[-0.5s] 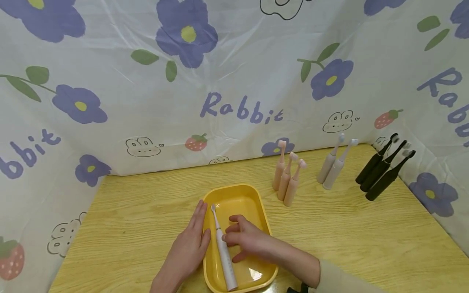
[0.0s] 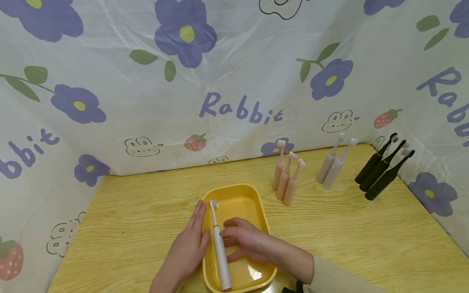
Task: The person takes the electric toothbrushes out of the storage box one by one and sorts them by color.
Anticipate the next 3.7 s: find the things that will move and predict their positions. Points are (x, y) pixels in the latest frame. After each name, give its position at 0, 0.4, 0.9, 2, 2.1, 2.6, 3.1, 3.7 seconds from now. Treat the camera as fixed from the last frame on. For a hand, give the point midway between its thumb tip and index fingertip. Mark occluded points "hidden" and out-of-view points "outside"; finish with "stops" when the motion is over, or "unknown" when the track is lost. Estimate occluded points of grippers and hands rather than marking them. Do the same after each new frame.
white electric toothbrush: (220, 247) (219, 246) (219, 245) (255, 231) (260, 229) (297, 213) (337, 185) (349, 178)
right hand: (215, 227) (209, 236) (209, 236) (241, 223) (247, 221) (284, 206) (324, 183) (339, 176)

